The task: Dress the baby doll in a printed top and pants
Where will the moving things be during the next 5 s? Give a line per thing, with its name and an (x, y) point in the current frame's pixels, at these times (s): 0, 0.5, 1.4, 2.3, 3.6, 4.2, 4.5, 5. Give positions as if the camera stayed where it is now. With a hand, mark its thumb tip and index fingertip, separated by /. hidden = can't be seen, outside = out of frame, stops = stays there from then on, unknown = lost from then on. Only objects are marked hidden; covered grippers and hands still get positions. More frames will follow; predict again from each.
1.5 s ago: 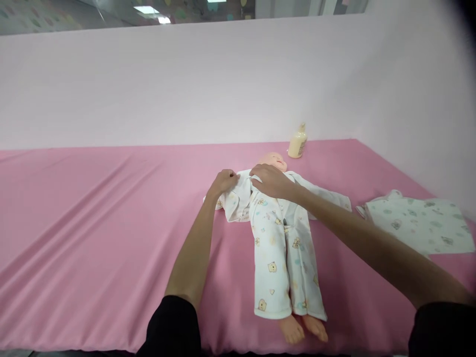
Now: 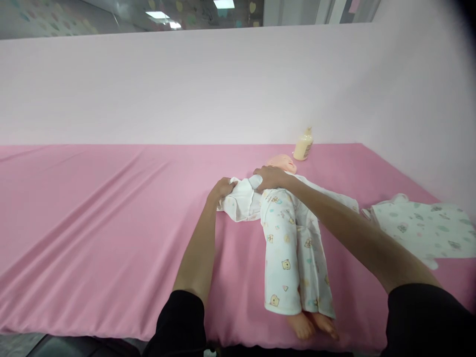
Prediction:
right hand: (258, 191)/(254, 177) (260, 189)/(254, 180) (258, 185)/(253, 179) (256, 186)/(260, 174) (252, 182)/(246, 176) (251, 181)/(248, 175) (252, 180)/(248, 174) (247, 181)/(243, 175)

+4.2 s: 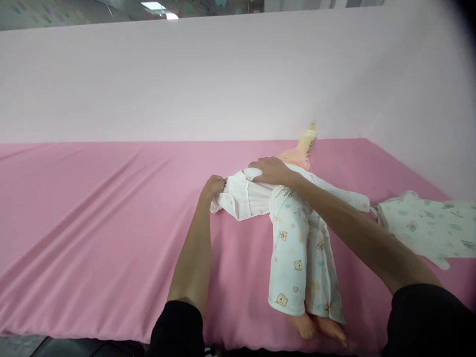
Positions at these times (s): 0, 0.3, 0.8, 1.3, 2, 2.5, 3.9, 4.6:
white printed baby top: (244, 197) (243, 197) (244, 199) (241, 198) (242, 199) (240, 200) (328, 199) (335, 199)
left hand: (230, 181)/(223, 186) (239, 169)/(238, 184) (245, 175)/(232, 182) (237, 177)/(225, 184) (233, 180)/(225, 186) (230, 169)/(236, 178) (316, 183)/(312, 184) (312, 185)/(312, 179)
right hand: (253, 178)/(250, 172) (254, 176)/(250, 171) (249, 178)/(245, 172) (247, 177)/(246, 175) (244, 177)/(248, 170) (236, 182)/(240, 173) (336, 189)/(338, 190) (358, 192)/(355, 194)

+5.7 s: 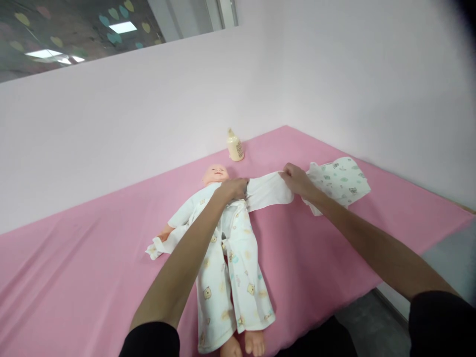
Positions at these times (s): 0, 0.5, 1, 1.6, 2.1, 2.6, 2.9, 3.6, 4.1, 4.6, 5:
white printed baby top: (268, 191) (271, 190) (267, 198) (269, 194) (275, 195) (280, 194) (276, 198) (274, 199) (278, 201) (281, 201) (281, 205)
left hand: (243, 201)/(249, 187) (242, 195)/(243, 187) (241, 194)/(248, 183) (247, 193)/(252, 187) (247, 191)/(248, 188) (248, 190)/(248, 187) (247, 190)/(248, 188) (253, 191)/(255, 189) (251, 192)/(253, 190) (263, 192)/(262, 190) (262, 193)/(265, 193)
right hand: (282, 173)/(287, 177) (288, 173)/(293, 176) (265, 186)/(274, 190) (275, 175)/(284, 182) (289, 177)/(296, 179) (295, 176)/(299, 177) (279, 182)/(285, 183) (276, 178)/(280, 187) (285, 185)/(292, 194) (283, 184)/(289, 193) (273, 188)/(280, 193)

